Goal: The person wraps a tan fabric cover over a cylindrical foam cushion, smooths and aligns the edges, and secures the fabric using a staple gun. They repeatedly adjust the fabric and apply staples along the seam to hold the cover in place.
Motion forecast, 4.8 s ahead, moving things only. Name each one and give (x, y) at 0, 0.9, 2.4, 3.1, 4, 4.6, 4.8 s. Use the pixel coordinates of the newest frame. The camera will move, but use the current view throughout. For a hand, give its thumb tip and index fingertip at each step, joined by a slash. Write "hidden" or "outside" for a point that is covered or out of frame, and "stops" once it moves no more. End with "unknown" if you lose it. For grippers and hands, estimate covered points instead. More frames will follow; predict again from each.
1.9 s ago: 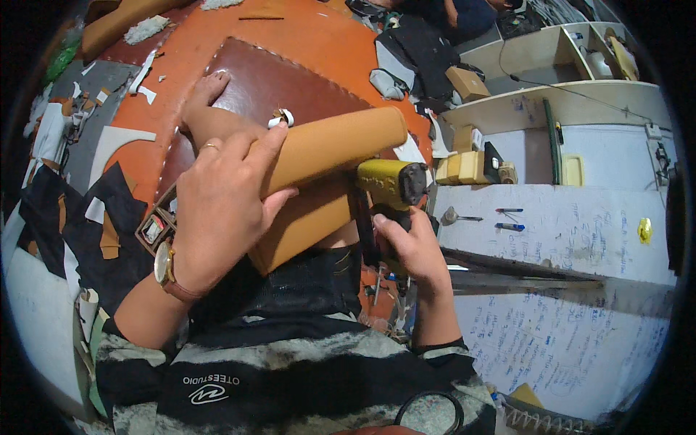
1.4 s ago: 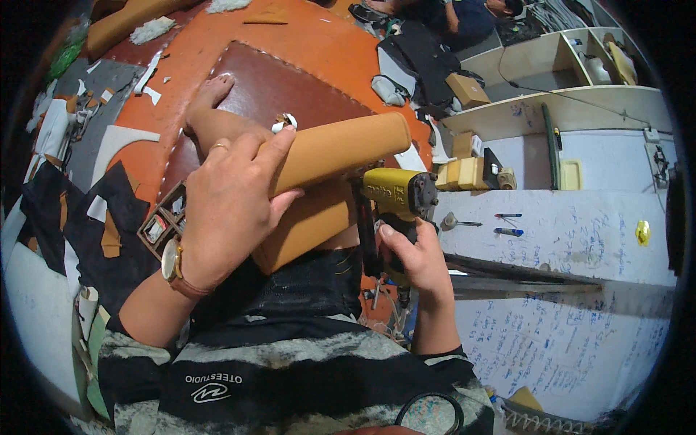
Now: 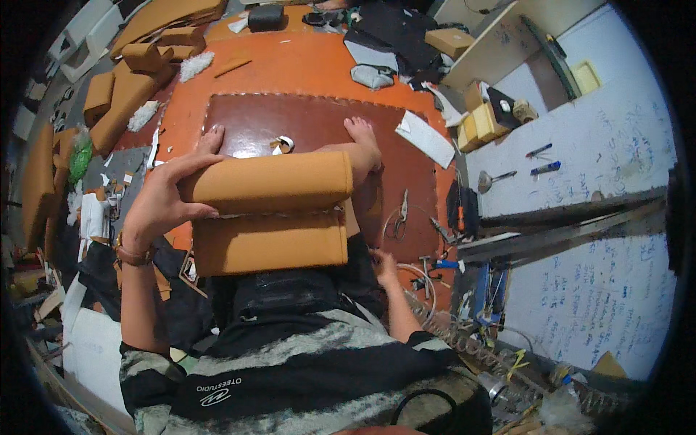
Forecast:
tan upholstered L-shaped cushion: (272, 211) (270, 212) (263, 208) (267, 214) (256, 218) (267, 215) (262, 214)
yellow pneumatic staple gun: hidden hidden (373, 248) (402, 234) (380, 230) (389, 246) (383, 252)
left hand: (212, 221)/(220, 159) (290, 208)/(294, 154) (321, 209)/(319, 153) (365, 174)/(342, 157) (353, 175)/(328, 151) (217, 161)/(210, 154) (152, 184)/(179, 181)
right hand: (366, 259)/(370, 246) (333, 210)/(336, 185) (363, 258)/(366, 258) (395, 258)/(390, 238) (384, 245)/(377, 231) (389, 259)/(395, 243) (373, 268)/(379, 252)

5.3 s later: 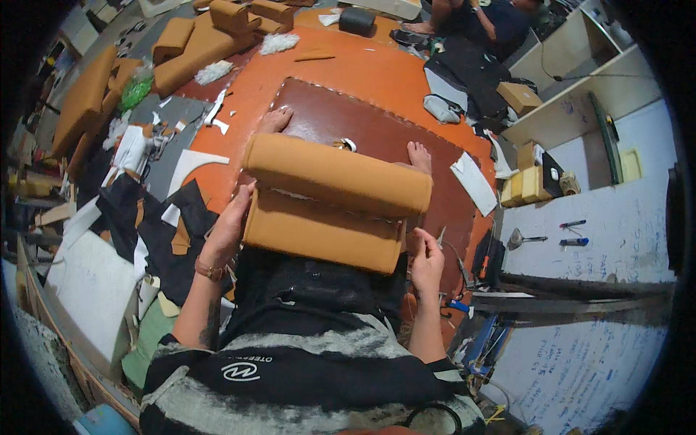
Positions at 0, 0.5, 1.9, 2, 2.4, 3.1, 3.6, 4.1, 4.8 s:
tan upholstered L-shaped cushion: (332, 202) (349, 158) (350, 167) stops
left hand: (240, 186)/(265, 182) (276, 166)/(277, 142) (280, 177)/(278, 152) (280, 177)/(277, 152) (280, 172)/(279, 149) stops
right hand: (415, 235)/(413, 231) (421, 180)/(420, 162) (419, 192)/(420, 174) stops

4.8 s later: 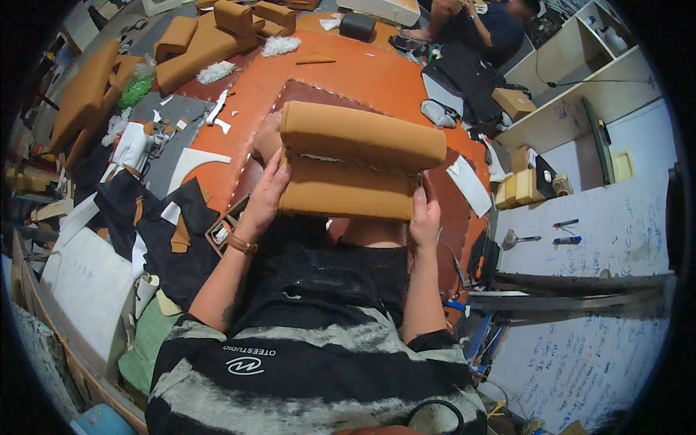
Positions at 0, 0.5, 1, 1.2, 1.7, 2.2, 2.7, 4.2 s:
tan upholstered L-shaped cushion: (357, 162) (357, 160) (359, 161) (359, 161) (354, 167) (374, 191) (417, 204) (310, 189)
left hand: (285, 165)/(286, 147) (291, 167)/(290, 147) (293, 169)/(290, 147) (292, 168)/(289, 147) (287, 176)/(278, 152) (331, 210)/(314, 148) (422, 229)/(398, 150) (257, 180)/(244, 145)
right hand: (419, 186)/(419, 170) (419, 187)/(418, 171) (412, 188)/(419, 172) (411, 188)/(418, 171) (408, 192)/(417, 172) (429, 204)/(421, 180) (444, 217)/(433, 195) (372, 296)/(373, 298)

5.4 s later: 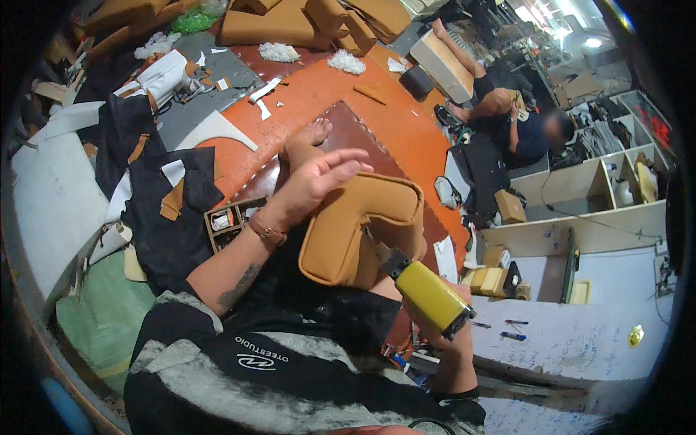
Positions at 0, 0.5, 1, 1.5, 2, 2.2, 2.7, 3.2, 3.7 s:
tan upholstered L-shaped cushion: (359, 228) (360, 229) (357, 229) (357, 229) (352, 231) (351, 231) (351, 231) (361, 231) (370, 237)
yellow pneumatic staple gun: (426, 293) (429, 285) (419, 287) (415, 289) (409, 274) (407, 271) (397, 260) (443, 290) (360, 336)
left hand: (355, 170)/(366, 163) (372, 191)/(380, 187) (372, 186)/(377, 186) (371, 186)/(376, 187) (368, 186)/(367, 187) (367, 187)/(365, 188) (364, 189)/(364, 190) (330, 225)/(328, 201) (344, 242)/(334, 199)
right hand: (406, 304)/(412, 291) (406, 293)/(412, 277) (404, 302)/(407, 261) (399, 310)/(406, 265) (399, 293)/(397, 258) (403, 299)/(398, 259) (406, 289)/(406, 255) (423, 306)/(431, 284) (363, 329)/(367, 324)

